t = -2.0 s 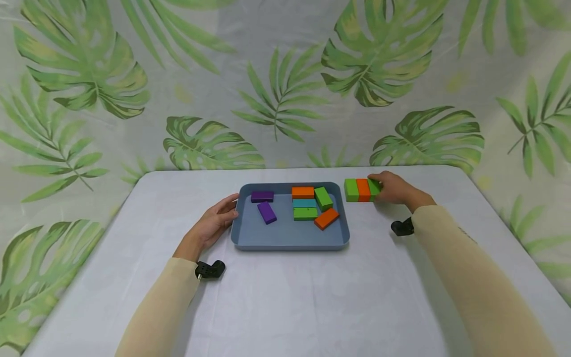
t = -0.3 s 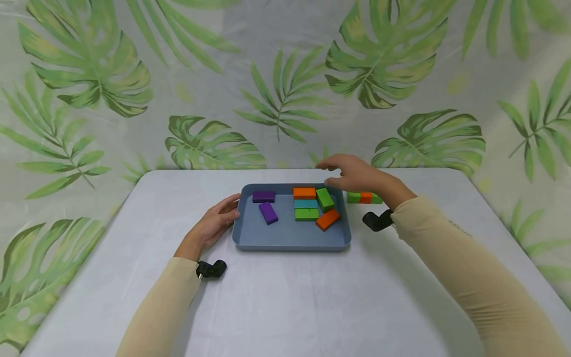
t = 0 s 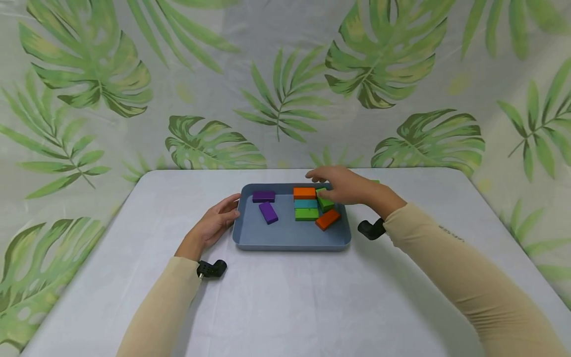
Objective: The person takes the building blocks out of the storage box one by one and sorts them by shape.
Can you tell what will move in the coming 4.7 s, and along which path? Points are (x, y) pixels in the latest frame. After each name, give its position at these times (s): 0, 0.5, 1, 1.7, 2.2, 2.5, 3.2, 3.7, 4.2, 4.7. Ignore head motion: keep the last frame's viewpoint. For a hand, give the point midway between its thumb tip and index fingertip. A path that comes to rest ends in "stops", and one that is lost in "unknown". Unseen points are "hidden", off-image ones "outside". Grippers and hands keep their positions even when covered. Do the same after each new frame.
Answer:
green rectangular block: (325, 201) (325, 201) (325, 201) (321, 200) (322, 200) (323, 199) (324, 199) (323, 200) (327, 194) (350, 184)
right hand: (315, 185) (322, 208) (327, 218) (323, 206) (326, 200) (328, 200) (327, 199) (324, 199) (326, 193) (346, 185)

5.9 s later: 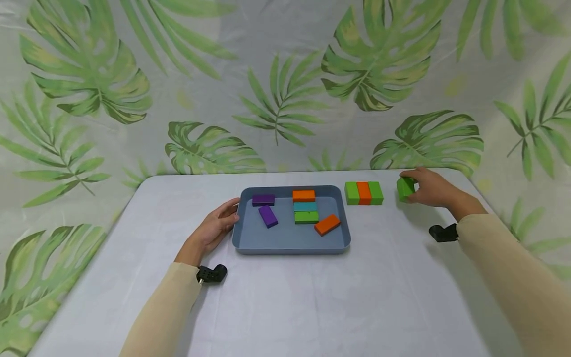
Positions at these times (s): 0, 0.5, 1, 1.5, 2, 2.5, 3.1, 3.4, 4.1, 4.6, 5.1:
green rectangular block: (405, 188) (397, 191) (393, 193) (389, 193) stops
right hand: (406, 187) (400, 189) (396, 190) (392, 191) (390, 192) (388, 192) (384, 190) (379, 178) (318, 187) (306, 197) (308, 199)

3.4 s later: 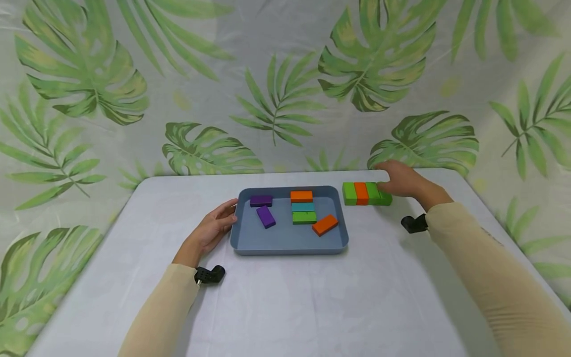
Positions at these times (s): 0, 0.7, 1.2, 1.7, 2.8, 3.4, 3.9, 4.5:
orange rectangular block: (302, 196) (302, 196) (299, 197) (300, 198) (297, 204) (299, 205) (305, 197) (324, 192)
right hand: (376, 178) (315, 187) (304, 198) (306, 200) (301, 203) (300, 204) (305, 196) (323, 191)

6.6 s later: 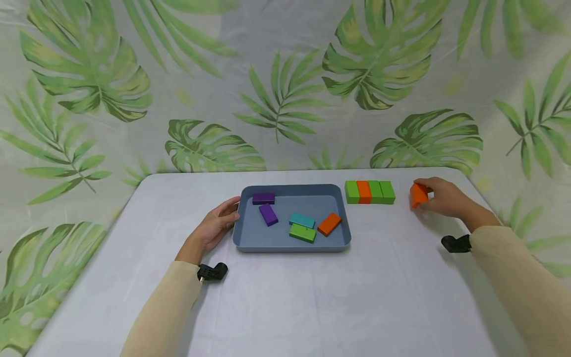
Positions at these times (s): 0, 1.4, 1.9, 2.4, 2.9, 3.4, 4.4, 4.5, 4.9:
orange rectangular block: (418, 194) (398, 191) stops
right hand: (418, 194) (397, 190) (396, 190) (401, 187) (397, 180) (376, 194) (338, 213) (334, 213) (327, 217)

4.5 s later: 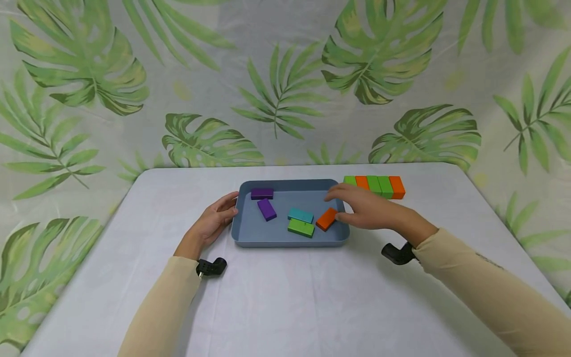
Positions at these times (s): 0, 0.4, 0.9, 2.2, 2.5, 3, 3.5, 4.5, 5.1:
orange rectangular block: (327, 219) (325, 220) (324, 220) (326, 210) (342, 194) (366, 189) (379, 193) (361, 223) (359, 227)
right hand: (334, 208) (326, 213) (324, 220) (326, 210) (342, 195) (367, 191) (378, 194) (360, 222) (358, 226)

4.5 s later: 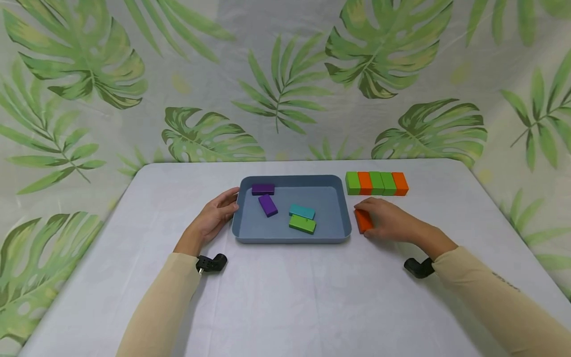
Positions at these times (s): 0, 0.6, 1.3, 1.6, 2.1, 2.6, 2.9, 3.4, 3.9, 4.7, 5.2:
teal rectangular block: (302, 211) (302, 211) (302, 211) (302, 211) (302, 211) (302, 211) (302, 211) (300, 211) (301, 213) (303, 211) (311, 203)
right hand: (362, 219) (360, 223) (359, 222) (362, 209) (348, 188) (315, 194) (306, 193) (303, 212) (305, 214) (307, 211) (310, 203)

